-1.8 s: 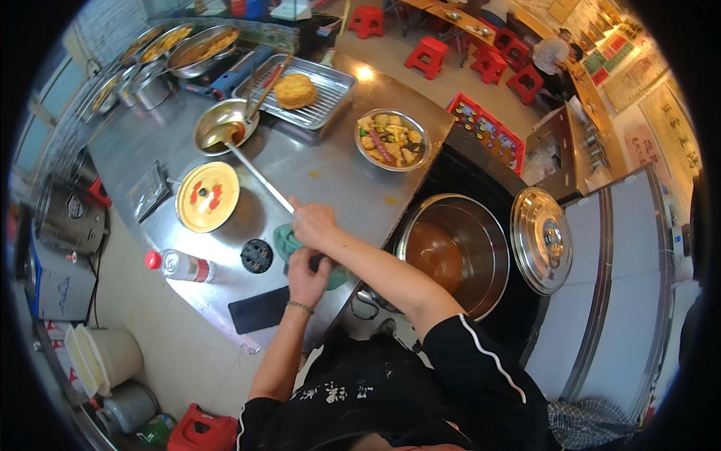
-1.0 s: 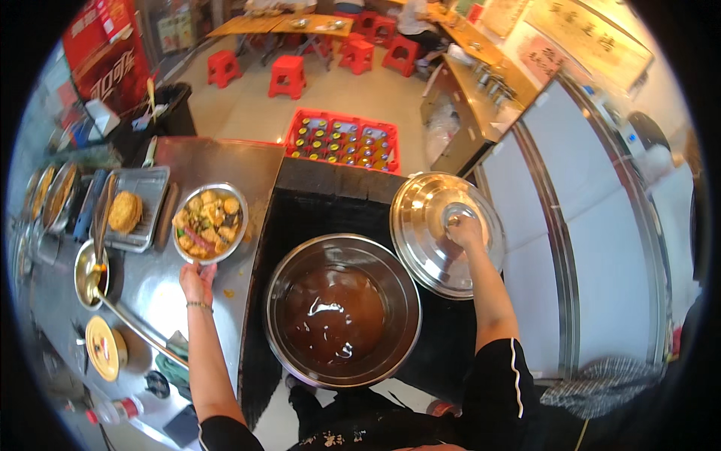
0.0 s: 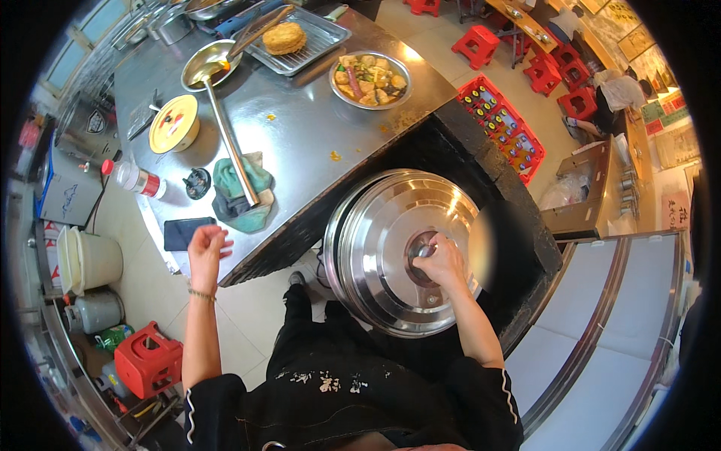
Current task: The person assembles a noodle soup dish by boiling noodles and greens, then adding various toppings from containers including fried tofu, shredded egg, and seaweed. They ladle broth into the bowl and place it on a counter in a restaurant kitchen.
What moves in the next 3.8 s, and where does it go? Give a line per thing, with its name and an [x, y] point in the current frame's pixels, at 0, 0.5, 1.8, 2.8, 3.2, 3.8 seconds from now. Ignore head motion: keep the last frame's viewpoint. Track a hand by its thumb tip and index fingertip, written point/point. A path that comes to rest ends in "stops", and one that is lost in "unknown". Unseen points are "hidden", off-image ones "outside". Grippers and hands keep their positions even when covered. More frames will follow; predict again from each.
long-handled steel ladle: [228, 135] [221, 125] [223, 125] [236, 104] stops
large steel pot lid: [412, 255] [402, 243] [402, 243] [402, 243] [402, 243] hidden
green cleaning cloth: [242, 189] [242, 189] [399, 124] [225, 183] [225, 183] hidden
long dark chopsticks: hidden hidden hidden [86, 68] [92, 173] hidden
left hand: [221, 232]/[221, 228] [273, 193]/[252, 175] [245, 186]/[229, 161] [248, 210]/[235, 187] [157, 293]/[158, 282] [111, 232]/[114, 231]
right hand: [419, 261]/[435, 244] [344, 227]/[355, 204] [404, 139]/[413, 128] [293, 190]/[291, 182] [145, 296]/[147, 287] [128, 207]/[134, 202]

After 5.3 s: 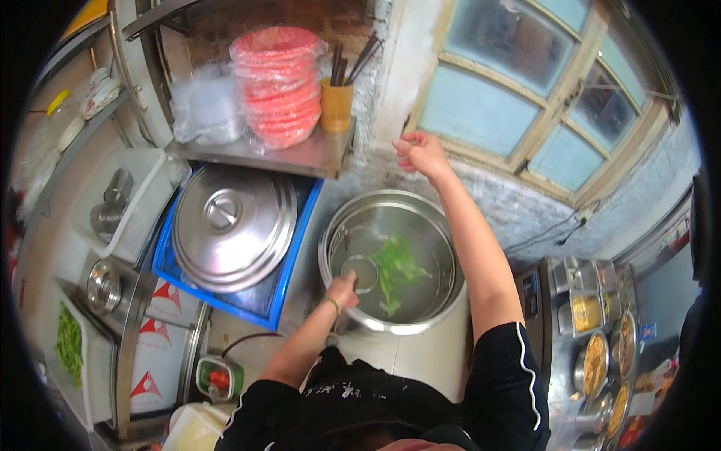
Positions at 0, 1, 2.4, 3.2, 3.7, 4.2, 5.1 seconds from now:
long dark chopsticks: hidden hidden hidden [447, 332] [439, 337] [473, 338] [441, 323]
perforated noodle strainer with wooden handle: [359, 274] [362, 275] [419, 238] [428, 259] [433, 253] [454, 227] [455, 261]
metal saucepan with wooden handle: outside outside outside outside outside [368, 86] [388, 271]
portion of white noodles: hidden [362, 274] [420, 236] [425, 259] [429, 252] [450, 224] [453, 261]
left hand: [351, 273]/[352, 286] [358, 307]/[360, 308] [403, 298]/[405, 295] outside/[291, 5] outside unknown
right hand: [392, 143]/[399, 141] [422, 250]/[418, 254] [491, 272]/[483, 286] [446, 287]/[446, 289] [443, 288]/[445, 291] [487, 283]/[477, 285] [460, 279]/[461, 280]

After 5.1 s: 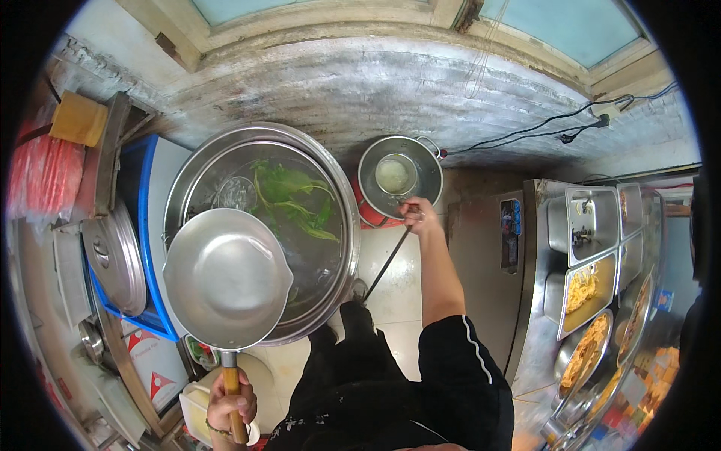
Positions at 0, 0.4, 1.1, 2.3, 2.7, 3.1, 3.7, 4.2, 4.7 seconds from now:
long dark chopsticks: [389, 262] [410, 263] [471, 317] [389, 341] [410, 326] [333, 261] [154, 304] [108, 344] [68, 312]
perforated noodle strainer with wooden handle: [395, 175] [397, 173] [413, 128] [301, 214] [288, 185] [231, 162] [96, 186] [70, 262] [63, 264]
metal saucepan with wooden handle: [228, 278] [230, 285] [243, 282] [216, 297] [225, 289] [222, 277] [146, 337] [122, 344] [148, 356]
portion of white noodles: [392, 175] [396, 175] [395, 138] [269, 258] [253, 228] [200, 292] [147, 371] [119, 365] [141, 368]
left hand: [241, 399]/[242, 380] [243, 398]/[245, 382] [249, 377]/[251, 367] [245, 375]/[244, 371] [256, 360]/[254, 360] [256, 368]/[257, 363] [197, 422]/[195, 416] [162, 405]/[160, 399] [179, 410]/[177, 405]
right hand: [407, 200]/[407, 203] [405, 200]/[404, 206] [470, 246]/[467, 248] [333, 285]/[337, 292] [343, 288]/[350, 292] [343, 301]/[346, 278] [199, 348]/[191, 340] [89, 337]/[96, 336] [40, 303]/[55, 300]

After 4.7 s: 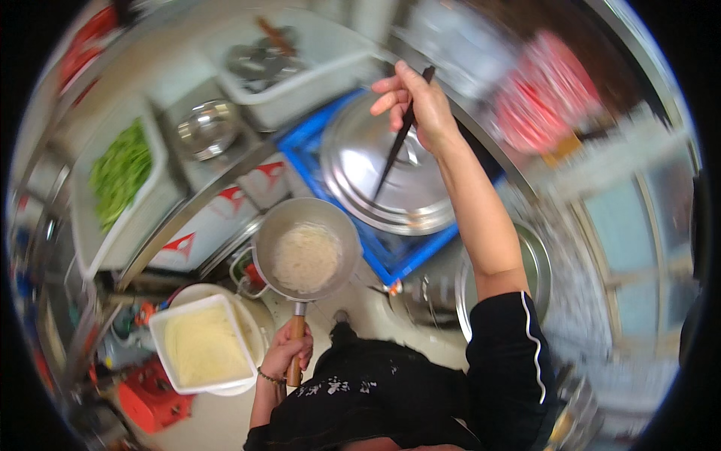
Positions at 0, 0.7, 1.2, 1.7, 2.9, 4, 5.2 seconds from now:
long dark chopsticks: [402, 133] [529, 292] [525, 277] [518, 315] [466, 313] [557, 290] [559, 323]
metal saucepan with wooden handle: [305, 249] [418, 256] [432, 284] [448, 284] [437, 283] [461, 291] [486, 293]
portion of white noodles: [306, 256] [421, 260] [439, 284] [454, 285] [443, 282] [463, 291] [484, 294]
blanched leafy greens: [526, 284] [526, 284] [514, 280] [503, 306] [449, 309] [540, 282] [543, 308]
left hand: [310, 341]/[307, 333] [372, 342]/[375, 333] [408, 372]/[405, 363] [417, 370]/[416, 361] [405, 369]/[402, 359] [421, 360]/[421, 353] [446, 355]/[445, 349]
right hand: [403, 65]/[383, 89] [537, 297]/[536, 292] [529, 275]/[526, 274] [527, 309]/[523, 311] [488, 308]/[481, 310] [586, 298]/[575, 296] [569, 321]/[563, 316]

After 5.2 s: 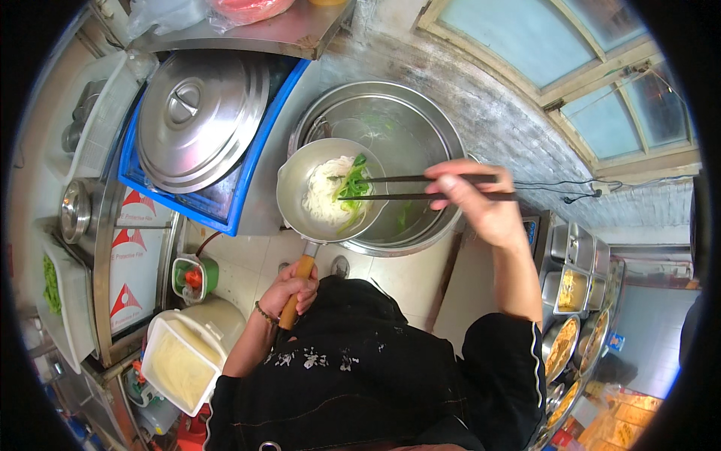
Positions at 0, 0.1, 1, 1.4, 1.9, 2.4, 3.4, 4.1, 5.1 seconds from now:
long dark chopsticks: [428, 188] [444, 180] [425, 207] [440, 191] [400, 208] [435, 192] [436, 193] [412, 131] [349, 163]
metal saucepan with wooden handle: [331, 191] [332, 191] [262, 211] [280, 208] [285, 210] [288, 205] [317, 186] [261, 216] [250, 224]
portion of white noodles: [328, 193] [329, 193] [261, 210] [280, 207] [283, 209] [284, 206] [311, 199] [262, 226] [251, 235]
blanched leafy greens: [354, 184] [355, 184] [286, 200] [302, 199] [309, 204] [308, 198] [321, 176] [266, 201] [254, 212]
left hand: [314, 284]/[314, 276] [314, 286]/[314, 278] [263, 311]/[262, 302] [274, 304]/[273, 296] [275, 307]/[275, 299] [279, 301]/[278, 293] [303, 284]/[302, 275] [268, 316]/[267, 307] [258, 324]/[256, 314]
right hand: [446, 179]/[434, 175] [481, 165]/[465, 164] [432, 192]/[432, 197] [467, 176]/[459, 180] [406, 192]/[405, 195] [465, 177]/[456, 182] [481, 179]/[468, 175] [414, 127]/[417, 127] [357, 157]/[357, 156]

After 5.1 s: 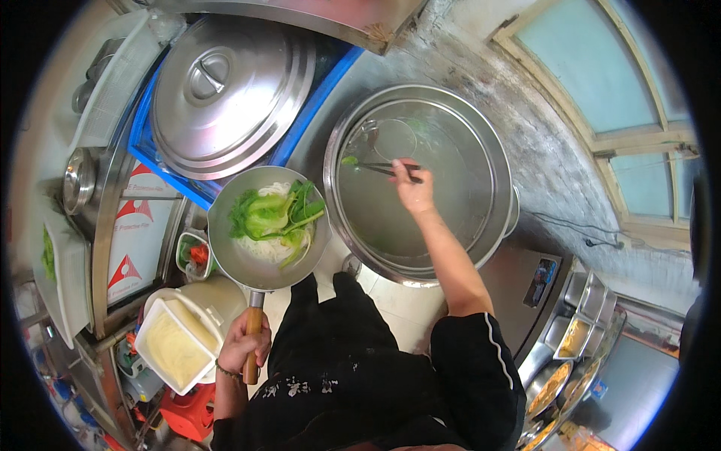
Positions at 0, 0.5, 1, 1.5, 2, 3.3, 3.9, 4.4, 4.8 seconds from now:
long dark chopsticks: [385, 169] [408, 217] [403, 208] [456, 188] [510, 238] [418, 279] outside outside hidden
metal saucepan with wooden handle: [268, 228] [276, 219] [282, 222] [294, 211] [359, 198] [307, 155] [290, 163] [323, 166] [470, 273]
portion of white noodles: [268, 240] [277, 232] [280, 234] [292, 226] [356, 219] [317, 163] [299, 168] [335, 182] [471, 284]
blanched leafy greens: [275, 214] [285, 205] [290, 210] [300, 201] [361, 192] [302, 162] [284, 168] [320, 171] [466, 274]
left hand: [266, 338]/[265, 326] [265, 331]/[265, 319] [273, 331]/[273, 322] [282, 313]/[281, 305] [325, 305]/[325, 295] [270, 260]/[276, 250] [251, 273]/[254, 264] [249, 265]/[258, 255] [356, 309]/[369, 302]
right hand: [395, 164]/[395, 163] [419, 203]/[413, 200] [427, 196]/[421, 198] [510, 192]/[497, 190] [544, 240]/[534, 229] [441, 309]/[438, 291] unknown

